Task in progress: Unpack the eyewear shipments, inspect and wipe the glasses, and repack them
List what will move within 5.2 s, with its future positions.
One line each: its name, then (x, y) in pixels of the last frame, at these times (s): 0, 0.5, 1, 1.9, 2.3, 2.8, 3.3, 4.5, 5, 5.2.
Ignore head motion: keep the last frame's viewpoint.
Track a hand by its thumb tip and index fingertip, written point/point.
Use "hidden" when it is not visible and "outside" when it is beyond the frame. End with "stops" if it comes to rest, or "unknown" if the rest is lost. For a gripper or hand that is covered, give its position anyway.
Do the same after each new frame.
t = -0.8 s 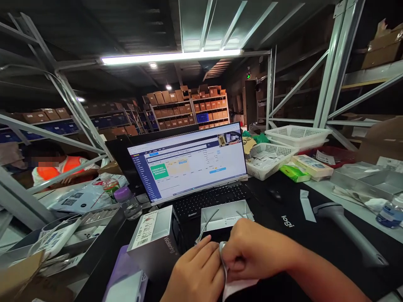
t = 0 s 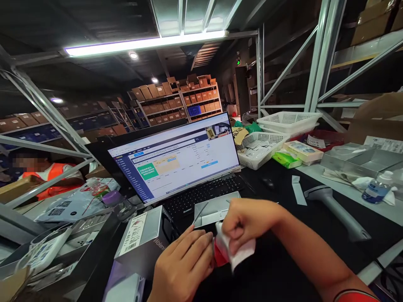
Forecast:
mirrored sports sunglasses: (220, 252) (207, 236) (212, 237) (211, 247) (217, 246) (214, 259) (214, 259) (179, 221) (171, 222) (173, 217)
white cleaning cloth: (236, 247) (236, 184) (243, 178) (224, 203) (222, 209) (223, 265) (228, 251) (195, 231) (191, 231) (181, 236)
left hand: (211, 257)/(213, 250) (188, 246)/(191, 254) (190, 249)/(198, 251) (201, 257)/(204, 252) (209, 264)/(209, 252) (209, 255)/(212, 258) (201, 258)/(206, 258) (181, 233)/(178, 224) (181, 231)/(176, 233) (177, 239)/(179, 228)
right hand: (231, 259)/(245, 233) (235, 168)/(248, 172) (245, 168)/(244, 166) (237, 178)/(234, 186) (224, 210)/(229, 222) (224, 265)/(219, 258) (235, 250)/(248, 239) (200, 212)/(204, 218) (203, 209)/(204, 212) (186, 241)/(195, 232)

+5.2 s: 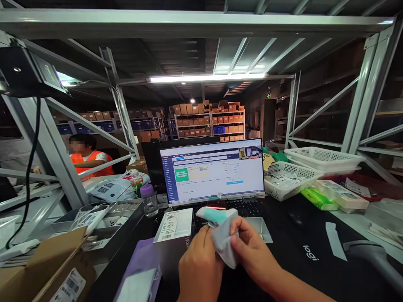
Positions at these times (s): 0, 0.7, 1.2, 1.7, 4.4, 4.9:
mirrored sports sunglasses: (214, 217) (237, 215) (237, 224) (246, 206) hidden hidden
white cleaning cloth: (224, 235) (237, 232) (245, 230) (260, 209) (251, 205) (251, 205)
narrow white protective sleeve: (334, 241) (334, 241) (334, 241) (334, 241) (334, 241) (319, 245)
left hand: (214, 239)/(215, 230) (227, 247)/(231, 235) (234, 252)/(237, 240) (226, 243)/(226, 223) unknown
right hand: (231, 239)/(233, 237) (238, 229)/(254, 244) (249, 218)/(256, 231) (253, 215)/(278, 223) (270, 196)/(273, 194) unknown

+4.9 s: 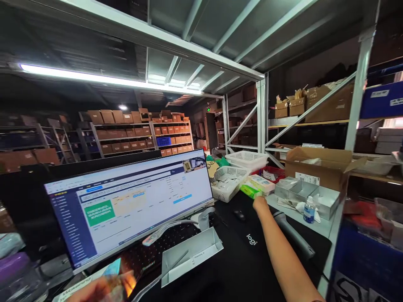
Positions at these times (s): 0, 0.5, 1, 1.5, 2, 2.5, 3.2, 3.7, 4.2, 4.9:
mirrored sports sunglasses: hidden outside outside outside (112, 294) (112, 294) (121, 300) (163, 274) (178, 275) (191, 220)
narrow white protective sleeve: (251, 231) (234, 249) (207, 277) (213, 254) (204, 261) (190, 272) (175, 259) hidden hidden hidden

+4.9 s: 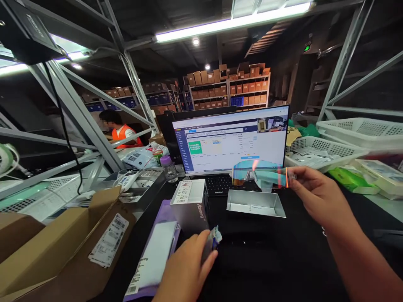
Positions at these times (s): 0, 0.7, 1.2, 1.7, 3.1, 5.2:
mirrored sports sunglasses: (259, 176) (245, 196) (237, 208) (230, 230) (196, 278) (180, 267)
gray fabric pouch: (212, 242) (133, 229) (170, 258) (168, 254) (152, 262) (147, 274)
left hand: (213, 253)/(213, 235) (120, 257)/(136, 239) (165, 299)/(171, 266) (169, 285)/(175, 278) (168, 273)/(172, 284) (153, 278)/(161, 283)
right hand: (285, 178)/(281, 176) (265, 195)/(264, 194) (259, 206)/(260, 208) (250, 219)/(251, 223) (215, 280)/(207, 277) (197, 262)/(190, 267)

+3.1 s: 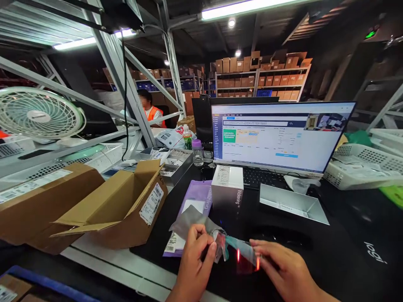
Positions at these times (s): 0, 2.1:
mirrored sports sunglasses: (238, 253) (223, 240)
gray fabric pouch: (198, 228) (199, 237)
right hand: (257, 261)/(251, 256) (239, 240)/(231, 242)

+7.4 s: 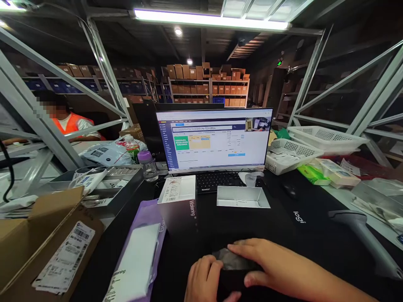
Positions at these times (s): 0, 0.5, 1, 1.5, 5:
gray fabric pouch: (232, 258) (243, 255) hidden hidden hidden
black glasses case: (238, 273) (243, 266) (230, 264) (226, 271) hidden
right hand: (249, 289)/(229, 248) outside/(244, 238) (261, 291)/(228, 239) (256, 294)/(222, 243) unknown

